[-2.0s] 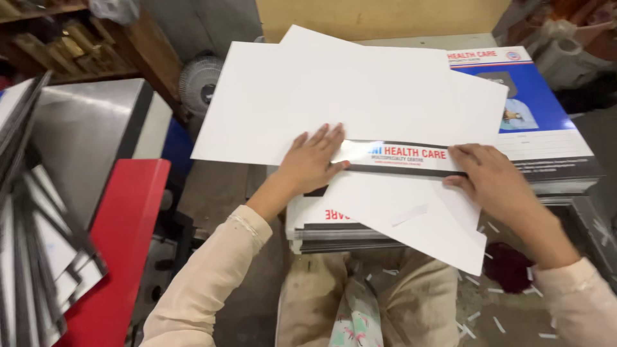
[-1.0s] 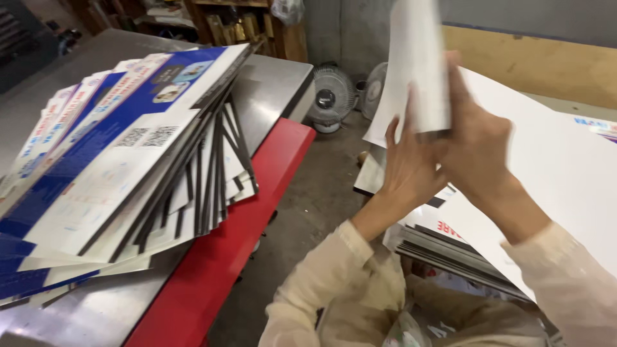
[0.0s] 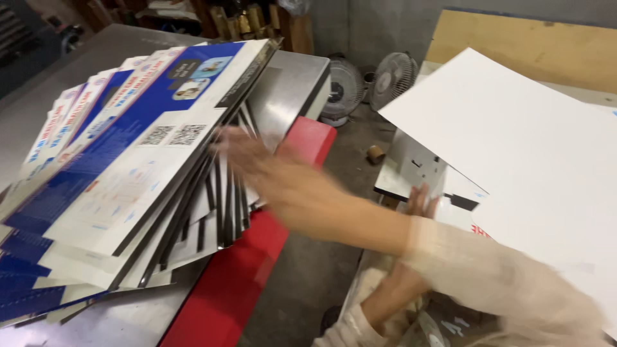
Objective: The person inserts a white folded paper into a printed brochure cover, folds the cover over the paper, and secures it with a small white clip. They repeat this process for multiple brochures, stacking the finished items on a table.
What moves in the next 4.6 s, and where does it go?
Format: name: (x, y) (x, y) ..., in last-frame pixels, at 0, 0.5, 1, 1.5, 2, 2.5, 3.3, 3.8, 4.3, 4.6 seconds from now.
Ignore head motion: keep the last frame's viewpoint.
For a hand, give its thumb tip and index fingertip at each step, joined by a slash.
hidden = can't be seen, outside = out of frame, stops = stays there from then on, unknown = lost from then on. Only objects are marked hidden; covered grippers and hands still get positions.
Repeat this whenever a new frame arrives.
printed health care folder: (521, 159) (570, 184) (527, 149) (562, 141) (567, 140) outside outside outside outside outside
left hand: (469, 248)/(441, 195) (544, 269)/(525, 221) (523, 225)/(514, 222) (577, 201)/(549, 173) (529, 197)/(524, 159) (525, 140)/(565, 129) (509, 242)/(524, 195) (523, 236)/(534, 225) (531, 236)/(535, 225) (530, 236)/(530, 226)
right hand: (274, 188)/(232, 150) (543, 281)/(533, 244) outside outside outside outside (539, 240)/(539, 218) (553, 231)/(556, 228) (549, 227)/(552, 224) (547, 228)/(549, 220)

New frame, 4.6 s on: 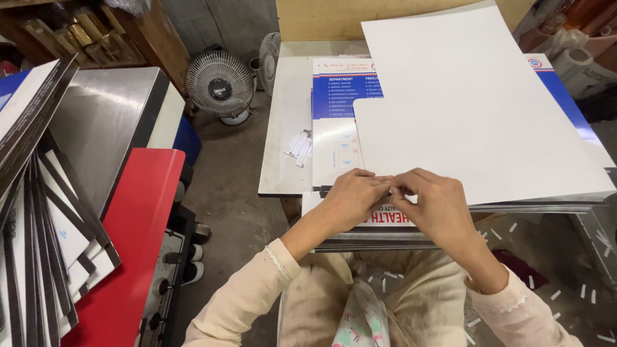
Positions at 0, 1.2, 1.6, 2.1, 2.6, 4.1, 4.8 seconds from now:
printed health care folder: (468, 111) (479, 126) (469, 121) (355, 141) (350, 114) (379, 115) (176, 78)
left hand: (390, 199)/(389, 190) (420, 206)/(401, 206) (379, 171)/(377, 165) (383, 209)/(384, 206) (377, 163)/(366, 138) (405, 222)/(385, 161) (201, 171)/(213, 133)
right hand: (394, 191)/(394, 183) (440, 218)/(443, 211) (501, 219)/(498, 216) (524, 213)/(528, 209) (486, 173)/(496, 177) (459, 215)/(463, 200) (277, 171)/(259, 122)

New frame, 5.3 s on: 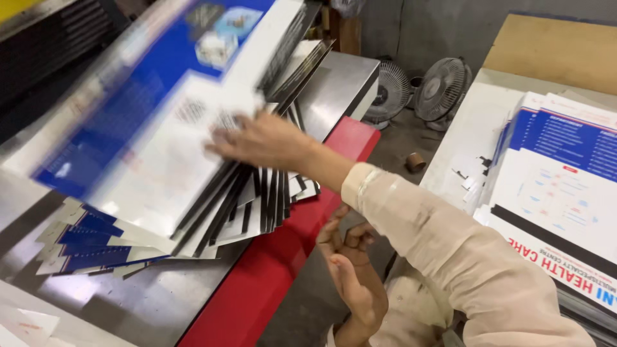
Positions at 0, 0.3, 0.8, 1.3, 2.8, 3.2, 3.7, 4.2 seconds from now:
printed health care folder: (174, 111) (201, 137) (300, 60) stops
printed health care folder: (564, 188) (564, 188) outside outside (598, 148) outside outside outside
left hand: (333, 252)/(337, 218) (348, 247)/(356, 223) (415, 253)/(418, 230) outside (536, 197)/(530, 163) (568, 185)/(602, 180) (579, 222)/(588, 194) (564, 248)/(581, 208)
right hand: (245, 138)/(205, 138) (244, 156)/(223, 140) (525, 283)/(561, 224) outside outside outside (613, 260)/(597, 246) (581, 250)/(601, 242)

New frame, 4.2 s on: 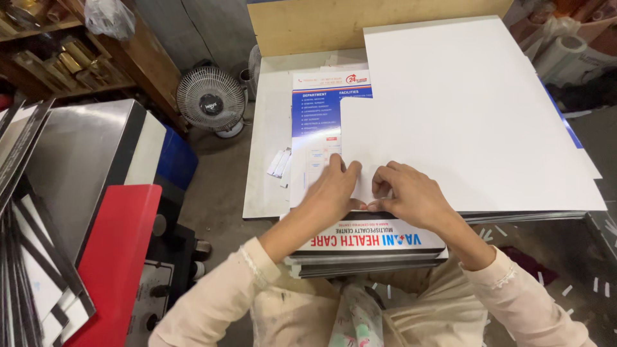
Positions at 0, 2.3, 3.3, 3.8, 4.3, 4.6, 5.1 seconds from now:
printed health care folder: (463, 120) (439, 135) (324, 116) (330, 115) (332, 109) (360, 123) (396, 147)
left hand: (362, 208)/(359, 169) (375, 220)/(374, 209) (362, 166)/(344, 138) (351, 165)/(347, 137) (408, 210)/(413, 171) (420, 247)/(410, 193) (371, 218)/(391, 178)

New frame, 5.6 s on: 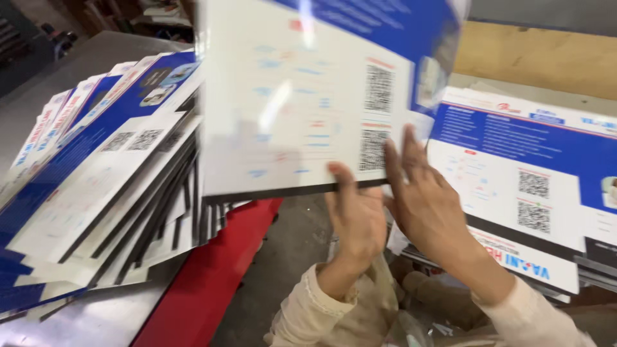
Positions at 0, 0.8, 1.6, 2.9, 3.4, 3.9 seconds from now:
printed health care folder: (328, 87) (123, 147) (212, 94) (212, 94) hidden hidden
printed health care folder: (535, 183) (535, 183) (615, 185) (553, 145) (561, 147) (553, 152)
left hand: (333, 164)/(340, 136) (319, 262)/(311, 223) (475, 292)/(476, 275) (506, 253)/(521, 226) (498, 258)/(522, 226) (500, 259)/(516, 226)
right hand: (388, 193)/(394, 138) (232, 140)/(199, 112) (536, 253)/(528, 250) (556, 268)/(548, 233) (575, 279)/(548, 240) outside/(581, 242)

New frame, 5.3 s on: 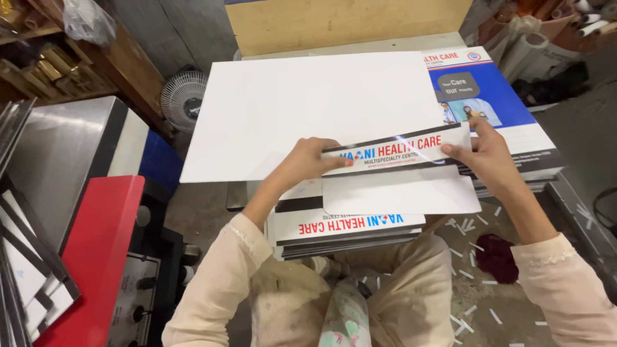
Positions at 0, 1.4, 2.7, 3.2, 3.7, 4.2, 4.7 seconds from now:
printed health care folder: (323, 116) (317, 119) (316, 122) (315, 120) (418, 120) (439, 109) (437, 97)
left hand: (350, 164)/(338, 153) (355, 175)/(351, 144) (365, 181)/(354, 144) (348, 172)/(332, 132) (344, 78)/(364, 64) (350, 184)/(350, 164) (346, 189)/(345, 159)
right hand: (443, 150)/(453, 130) (455, 183)/(462, 164) (454, 187)/(470, 174) (471, 170)/(476, 151) (426, 241)/(423, 238) (366, 186)/(357, 180) (356, 187)/(359, 180)

